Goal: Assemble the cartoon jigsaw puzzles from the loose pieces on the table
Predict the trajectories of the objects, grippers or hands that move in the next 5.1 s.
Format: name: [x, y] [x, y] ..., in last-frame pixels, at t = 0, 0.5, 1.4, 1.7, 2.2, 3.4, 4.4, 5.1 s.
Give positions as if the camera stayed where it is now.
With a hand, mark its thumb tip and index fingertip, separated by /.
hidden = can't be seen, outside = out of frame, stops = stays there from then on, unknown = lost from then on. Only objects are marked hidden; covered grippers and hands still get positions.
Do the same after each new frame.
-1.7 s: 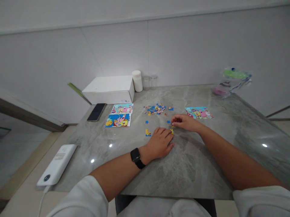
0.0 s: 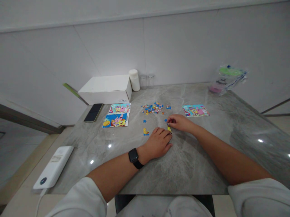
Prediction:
left hand: [173, 146]/[173, 139] [173, 146]/[173, 139] [173, 146]/[173, 139] [172, 146]/[173, 139] [172, 146]/[173, 139] [162, 125]/[164, 122] [142, 112]/[146, 111] [147, 113]/[149, 110]
right hand: [169, 125]/[168, 124] [169, 121]/[168, 120] [169, 122]/[169, 123] [169, 122]/[168, 122] [169, 122]/[168, 122] [170, 117]/[167, 117] [154, 116]/[151, 115] [153, 115]/[151, 114]

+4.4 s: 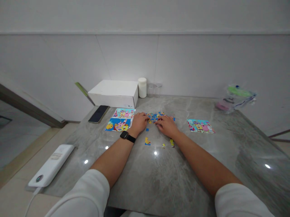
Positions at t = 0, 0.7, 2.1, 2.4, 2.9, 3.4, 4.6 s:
blue edge puzzle piece: hidden hidden [155, 122] [155, 123] [155, 125] [156, 127] [159, 128]
left hand: [146, 120]/[150, 119] [151, 122]/[153, 119] [153, 124]/[155, 122] [153, 124]/[154, 123] [153, 125]/[154, 124] [153, 125]/[153, 123] [156, 128]/[156, 130]
right hand: [157, 125]/[155, 124] [157, 125]/[155, 123] [156, 125]/[154, 121] [158, 125]/[155, 123] [158, 125]/[155, 124] [157, 127]/[156, 125] [163, 130]/[162, 126]

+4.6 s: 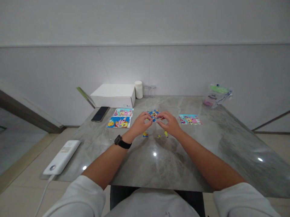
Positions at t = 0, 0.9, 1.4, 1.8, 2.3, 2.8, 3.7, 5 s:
blue edge puzzle piece: [154, 120] [151, 131] [151, 134] [148, 135] stops
left hand: [152, 121]/[151, 122] [150, 133]/[150, 134] [143, 131]/[145, 129] [145, 137]/[147, 136] [146, 137]/[148, 136] [146, 137]/[150, 137] [144, 128]/[146, 126] [139, 123]/[139, 117]
right hand: [157, 121]/[156, 118] [154, 133]/[152, 134] [153, 135]/[151, 134] [150, 137]/[149, 137] [156, 132]/[154, 132] [160, 129]/[157, 129] [160, 129]/[157, 128] [151, 117]/[147, 117]

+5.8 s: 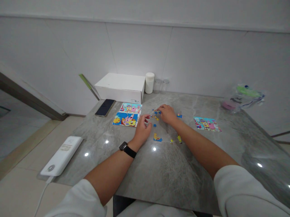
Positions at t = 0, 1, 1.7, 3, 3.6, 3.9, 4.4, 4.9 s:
yellow patterned puzzle piece: hidden hidden [155, 108] [158, 126] [159, 125] [158, 126] [155, 131] [155, 131]
left hand: [149, 124]/[150, 117] [150, 124]/[151, 117] [151, 124]/[152, 117] [156, 126]/[155, 128] [155, 128]/[154, 125] [153, 133]/[152, 131] [153, 137]/[152, 135] [153, 137]/[153, 135]
right hand: [161, 113]/[156, 111] [162, 110]/[157, 108] [156, 108]/[155, 107] [158, 127]/[158, 126] [159, 125]/[159, 125] [159, 128]/[157, 128] [157, 131]/[155, 131] [157, 131]/[155, 131]

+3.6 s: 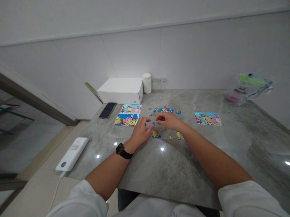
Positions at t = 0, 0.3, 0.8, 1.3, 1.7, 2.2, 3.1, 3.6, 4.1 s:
yellow patterned puzzle piece: [156, 122] [156, 124] [154, 129] stops
left hand: [152, 126]/[151, 122] [151, 131]/[150, 129] [152, 134]/[151, 133] [152, 134]/[152, 133] [152, 134]/[152, 132] [153, 134]/[154, 132] [147, 123]/[149, 121] [145, 121]/[147, 116] [146, 121]/[145, 114]
right hand: [157, 123]/[157, 122] [158, 125]/[156, 125] [156, 129]/[154, 129] [156, 129]/[154, 129] [156, 129]/[154, 129] [160, 117]/[160, 117] [170, 108]/[168, 107] [166, 113]/[165, 113] [167, 116]/[160, 114]

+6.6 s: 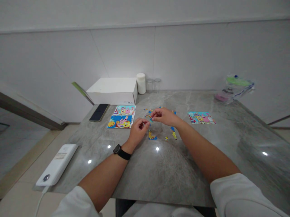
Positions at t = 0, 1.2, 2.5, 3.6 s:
small blue puzzle piece: [151, 119] [150, 123] [150, 124] [153, 126]
left hand: [149, 123]/[148, 125] [148, 129]/[147, 128] [151, 133]/[150, 131] [151, 133]/[151, 131]
right hand: [151, 121]/[152, 118] [151, 125]/[151, 125] [151, 123]/[149, 124] [155, 126]/[153, 126]

